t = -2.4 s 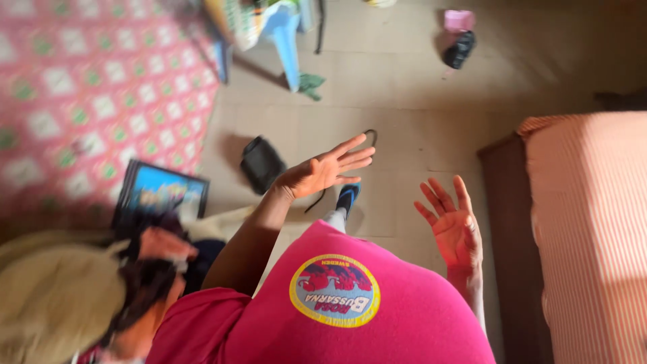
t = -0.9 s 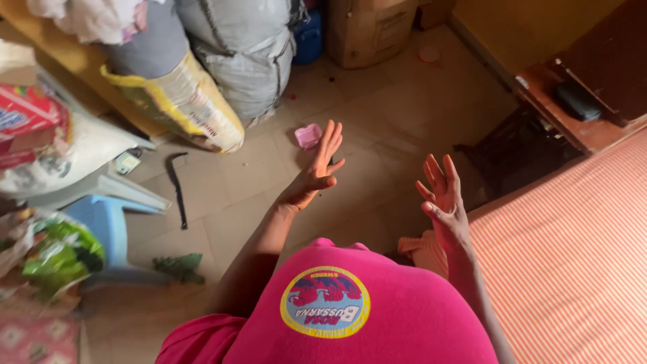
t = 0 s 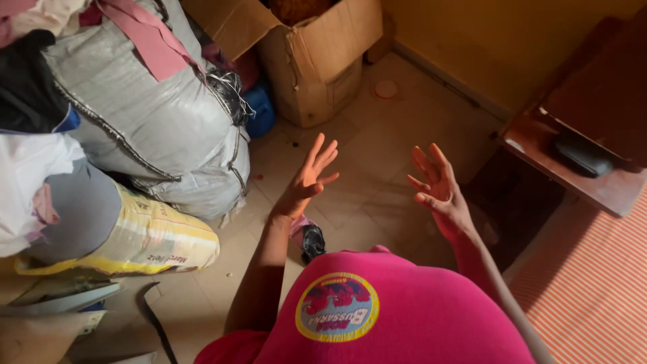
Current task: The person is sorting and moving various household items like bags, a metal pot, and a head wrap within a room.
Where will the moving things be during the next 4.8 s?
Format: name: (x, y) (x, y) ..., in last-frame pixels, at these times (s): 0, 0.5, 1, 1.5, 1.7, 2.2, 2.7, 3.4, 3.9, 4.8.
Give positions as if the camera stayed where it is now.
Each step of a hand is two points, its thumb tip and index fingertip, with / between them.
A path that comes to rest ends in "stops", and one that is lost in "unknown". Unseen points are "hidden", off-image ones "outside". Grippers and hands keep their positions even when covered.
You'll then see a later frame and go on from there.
orange ruffled head wrap: (299, 9) (299, 9) (299, 9) (299, 9) (299, 9) (299, 9) (311, 13) outside outside (268, 34)
left hand: (320, 191)/(322, 136) (273, 127)/(275, 100) (285, 28)/(286, 26) outside/(316, 2) outside outside (295, 0)/outside outside outside (262, 83)/(252, 82)
right hand: (420, 200)/(434, 147) (395, 114)/(404, 82) (377, 38)/(384, 21) (373, 8)/outside outside outside (325, 14)/(328, 22) outside outside outside

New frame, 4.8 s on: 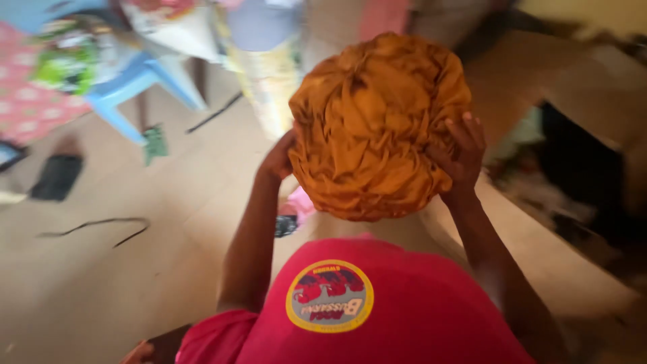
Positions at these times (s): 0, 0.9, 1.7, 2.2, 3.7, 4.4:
orange ruffled head wrap: (379, 126) (47, 210) (46, 166) outside outside outside
left hand: (290, 127)/(317, 121) (42, 235)/outside outside outside outside outside
right hand: (419, 155)/(428, 144) (113, 226)/(51, 168) (46, 150)/(38, 145) outside outside outside

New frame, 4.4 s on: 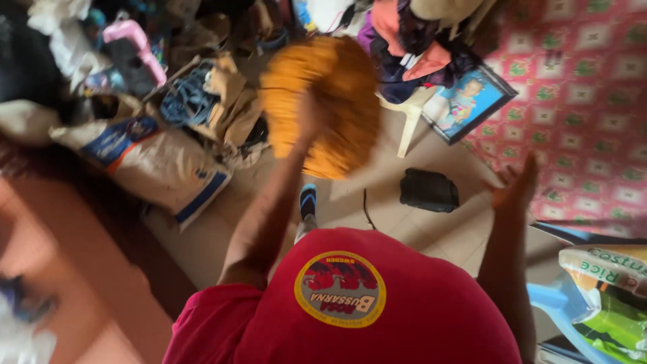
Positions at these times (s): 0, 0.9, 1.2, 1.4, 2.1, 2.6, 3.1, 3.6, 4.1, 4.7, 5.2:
orange ruffled head wrap: (323, 106) (317, 84) (305, 57) (311, 47) outside outside outside outside outside outside hidden
left hand: (320, 99)/(304, 85) (291, 40)/(284, 14) outside outside outside outside outside outside outside outside/(393, 76) (454, 125)/(424, 216)
right hand: (529, 157)/(529, 154) (358, 59)/(347, 60) (361, 34)/(361, 36) (351, 27)/(353, 26) outside outside outside outside (371, 31)/(399, 43) (267, 111)/(302, 140) (273, 214)/(302, 251)

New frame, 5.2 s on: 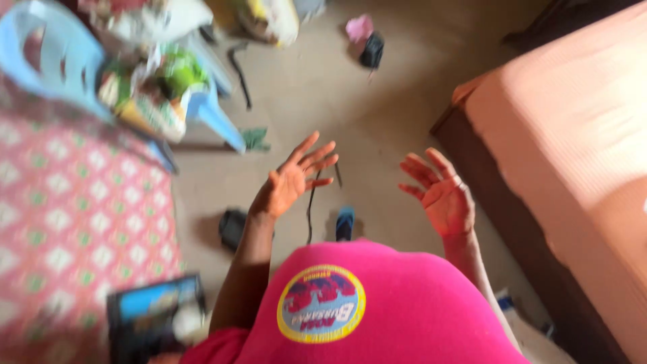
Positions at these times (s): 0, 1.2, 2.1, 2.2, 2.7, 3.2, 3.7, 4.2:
left hand: (267, 178)/(318, 135) outside outside outside outside outside outside outside
right hand: (457, 179)/(431, 150) outside outside outside outside outside outside outside

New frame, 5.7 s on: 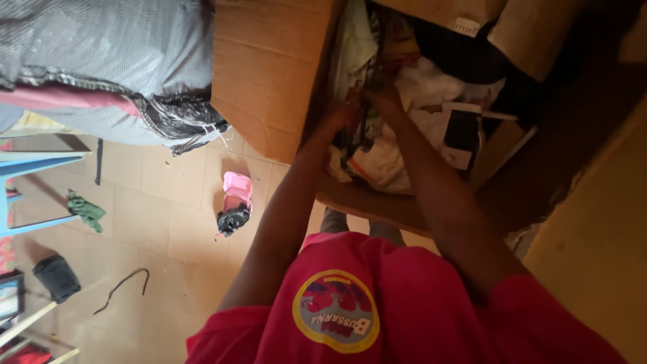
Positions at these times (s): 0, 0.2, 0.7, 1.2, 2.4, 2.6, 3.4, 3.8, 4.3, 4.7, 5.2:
green printed rice bag: (370, 91) (372, 86) (379, 68) (338, 87) (272, 211) (220, 239) outside outside outside outside outside
pale green folded sheet: (353, 49) (354, 48) (348, 61) (298, 95) (220, 191) (172, 234) outside outside outside outside outside
left hand: (362, 117)/(351, 119) (363, 105)/(336, 85) (369, 130)/(337, 90) (358, 133)/(329, 98) (280, 205)/(264, 163) (243, 245)/(223, 208) outside/(78, 363) outside outside outside outside
right hand: (359, 85)/(373, 67) (363, 93)/(371, 83) (371, 107)/(385, 74) (378, 127)/(377, 95) (318, 243)/(319, 199) (297, 258)/(271, 223) outside/(88, 337) outside outside outside outside

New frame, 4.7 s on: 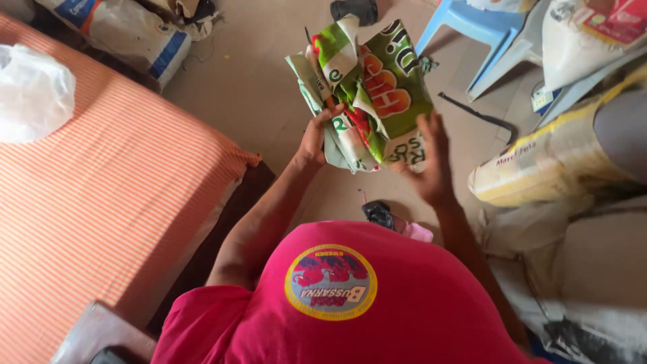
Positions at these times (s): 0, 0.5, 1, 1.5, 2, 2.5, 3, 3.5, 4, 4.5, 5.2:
green printed rice bag: (372, 99) (337, 33) outside outside outside outside outside outside outside outside outside
pale green folded sheet: (307, 86) (234, 33) (189, 4) outside outside outside outside outside outside outside outside
left hand: (338, 111)/(351, 106) (268, 59)/(279, 41) (214, 26)/(222, 14) (166, 18)/(174, 4) (157, 19)/(160, 18) outside outside outside outside outside outside
right hand: (402, 153)/(436, 115) (405, 70)/(392, 63) outside outside outside outside outside outside outside outside outside

